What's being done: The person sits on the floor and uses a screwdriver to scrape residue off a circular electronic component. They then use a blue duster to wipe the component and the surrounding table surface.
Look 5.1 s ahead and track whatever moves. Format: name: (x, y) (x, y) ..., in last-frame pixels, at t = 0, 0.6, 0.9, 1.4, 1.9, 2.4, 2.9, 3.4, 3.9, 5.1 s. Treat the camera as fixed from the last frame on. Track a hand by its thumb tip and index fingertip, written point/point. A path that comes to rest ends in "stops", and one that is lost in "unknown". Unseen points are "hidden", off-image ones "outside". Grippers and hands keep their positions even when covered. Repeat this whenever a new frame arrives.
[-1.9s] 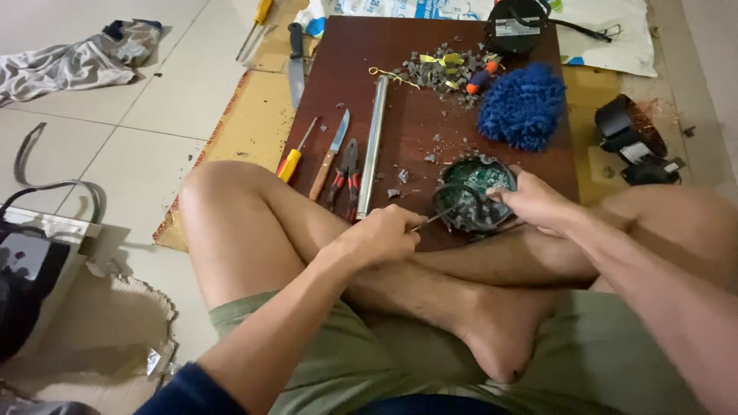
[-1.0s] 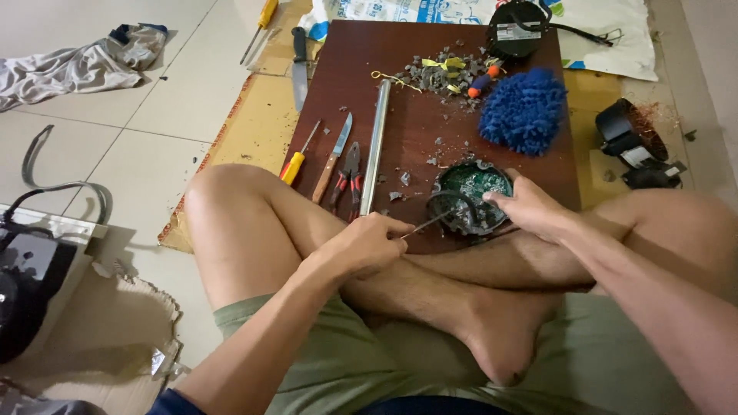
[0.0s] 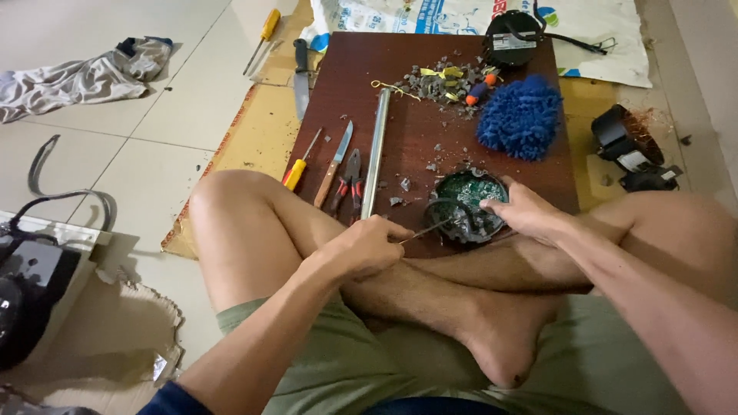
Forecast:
round motor housing with green circuit board: (470, 207) (470, 208) (472, 206) (479, 199) (481, 194) (479, 199) (477, 208) (474, 208) (474, 209) (477, 192)
dark-handled screwdriver: (408, 240) (415, 234) (425, 230) (445, 237) (437, 236) (442, 238) (453, 230) (427, 231) (445, 216) (415, 221)
left hand: (400, 246)/(413, 242) (399, 250)/(417, 248) (410, 240)/(425, 239) (442, 260)/(444, 243) (428, 247)/(438, 237) (426, 252)/(443, 244) (445, 237)/(458, 235) (410, 233)/(429, 234) (446, 222)/(439, 224) (409, 231)/(414, 218)
right hand: (480, 205)/(494, 184) (478, 204)/(494, 179) (468, 202)/(490, 172) (487, 199)/(498, 180) (498, 193)/(514, 174) (492, 180)/(511, 178) (478, 188)/(504, 176) (478, 189)/(502, 176) (475, 185)/(499, 174) (505, 174)/(516, 175)

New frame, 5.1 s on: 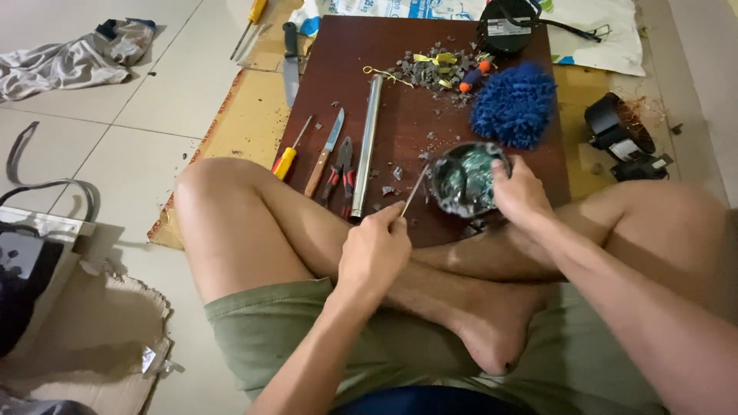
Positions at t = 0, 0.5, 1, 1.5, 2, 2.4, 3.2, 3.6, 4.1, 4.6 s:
round motor housing with green circuit board: (468, 180) (475, 188) (471, 190) (471, 189) (473, 191) (473, 193) (475, 191) (476, 189) (480, 188) (482, 187)
dark-handled screwdriver: (405, 210) (457, 236) (449, 236) (452, 230) (450, 228) (461, 231) (460, 230) (463, 222) stops
left hand: (399, 220)/(404, 206) (443, 258)/(460, 243) (440, 253)/(452, 244) (444, 241)/(441, 251) (440, 246)/(443, 241) (456, 248)/(455, 259) (439, 275)/(453, 242) (461, 238)/(460, 224) (446, 247)/(454, 229) (445, 251)/(460, 230)
right hand: (496, 161)/(507, 162) (485, 145)/(487, 159) (487, 152)/(487, 165) (487, 152)/(486, 164) (495, 153)/(490, 171) (495, 152)/(493, 168) (504, 154)/(498, 170) (507, 152)/(501, 167) (509, 149)/(505, 170) (510, 148)/(508, 171)

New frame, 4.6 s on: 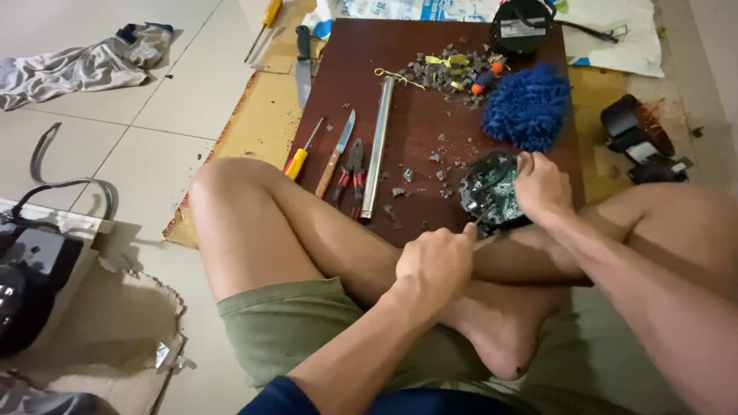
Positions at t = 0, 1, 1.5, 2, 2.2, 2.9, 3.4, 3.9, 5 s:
dark-handled screwdriver: (475, 225) (475, 230) (486, 209) (482, 222) (483, 219) (479, 215) (477, 218) (469, 208) (474, 210)
left hand: (456, 254)/(471, 234) (464, 260)/(472, 240) (476, 240)/(484, 222) (468, 252)/(477, 234) (467, 254)/(474, 232) (468, 235)/(474, 218) (467, 251)/(472, 224) (461, 229)/(470, 222) (469, 224)/(477, 213)

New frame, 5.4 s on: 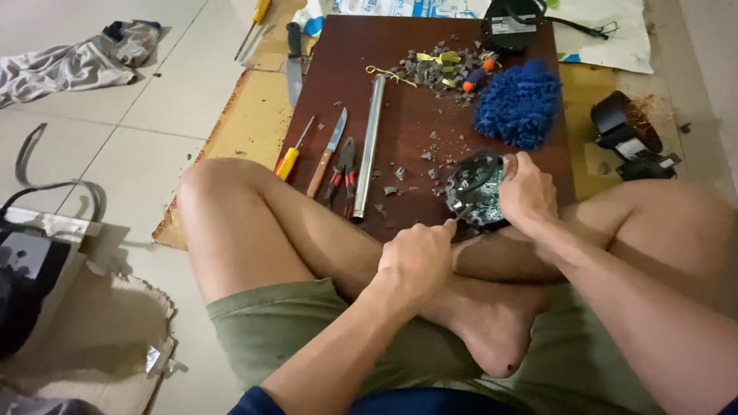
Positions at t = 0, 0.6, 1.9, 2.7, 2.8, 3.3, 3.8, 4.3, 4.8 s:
dark-handled screwdriver: (455, 221) (459, 217) (453, 232) (430, 239) (430, 238) (422, 228) (422, 230) (424, 229) (424, 220)
left hand: (438, 256)/(452, 231) (451, 238)/(459, 218) (450, 247)/(449, 232) (432, 253)/(440, 232) (437, 258)/(445, 232) (425, 229)/(425, 218) (428, 231)/(425, 218) (428, 239)/(425, 226) (414, 233)/(422, 232)
right hand: (510, 156)/(504, 175) (508, 156)/(506, 173) (513, 155)/(511, 167) (466, 196)/(509, 147) (480, 186)/(494, 150) (467, 208)/(477, 191) (473, 187)/(485, 186) (503, 114)/(529, 112) (499, 165)/(490, 146)

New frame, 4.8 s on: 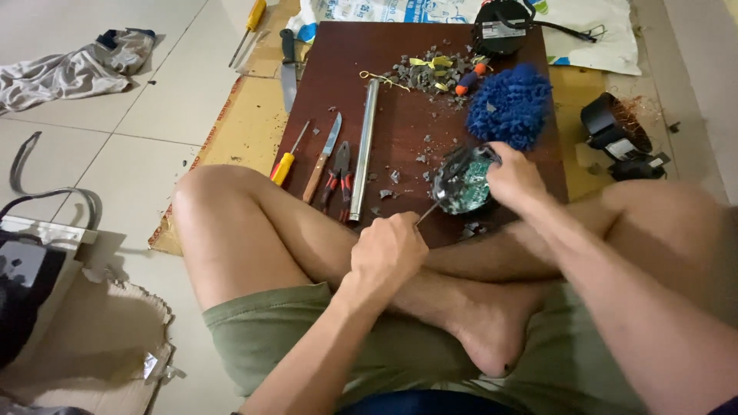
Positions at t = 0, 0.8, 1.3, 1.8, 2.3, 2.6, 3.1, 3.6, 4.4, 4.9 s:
round motor housing with green circuit board: (467, 180) (484, 189) (483, 189) (481, 189) (479, 184) (483, 183) (479, 188) (455, 177) (462, 182) (457, 182)
dark-handled screwdriver: (420, 219) (441, 227) (451, 219) (449, 207) (432, 197) (430, 208) (433, 215) (390, 201) (386, 205) (387, 212)
left hand: (410, 232)/(418, 232) (434, 239)/(446, 235) (442, 245)/(440, 227) (458, 237)/(452, 239) (424, 203)/(431, 203) (421, 210)/(432, 208) (429, 216)/(435, 211) (389, 203)/(397, 211) (392, 212)/(393, 212) (381, 225)/(393, 224)
right hand: (493, 165)/(484, 146) (509, 166)/(499, 157) (513, 168)/(502, 159) (511, 169)/(505, 158) (508, 166)/(503, 154) (508, 167)/(502, 158) (478, 190)/(493, 180) (453, 184)/(469, 182) (477, 88)/(513, 74) (477, 181)/(483, 153)

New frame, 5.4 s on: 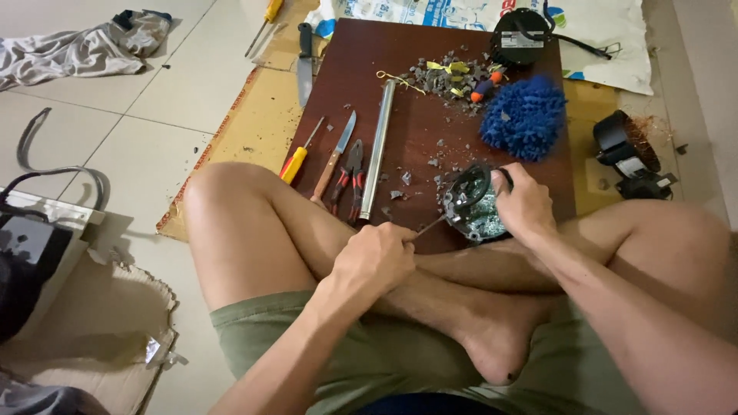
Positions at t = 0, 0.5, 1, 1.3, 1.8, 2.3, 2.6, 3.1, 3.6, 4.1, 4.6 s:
round motor housing with green circuit board: (477, 202) (476, 202) (489, 191) (484, 195) (496, 188) (485, 200) (480, 202) (480, 204) (500, 197) stops
dark-handled screwdriver: (417, 234) (434, 229) (440, 227) (445, 221) (450, 210) (436, 219) (434, 215) (455, 204) (439, 221) (464, 202) (473, 186)
left hand: (405, 241)/(416, 244) (412, 241)/(415, 247) (437, 247)/(444, 244) (440, 251)/(439, 243) (444, 250)/(442, 220) (425, 237)/(434, 238) (418, 227)/(423, 232) (438, 220)/(439, 226) (431, 235)/(444, 228) (444, 225)/(442, 224) (457, 199)/(449, 202)
right hand: (494, 174)/(495, 171) (492, 170)/(493, 174) (513, 170)/(509, 172) (502, 166)/(508, 170) (518, 169)/(522, 169) (507, 174)/(507, 175) (500, 171)/(504, 175) (491, 173)/(498, 175) (511, 169)/(516, 171) (512, 166)/(521, 170) (510, 166)/(515, 172)

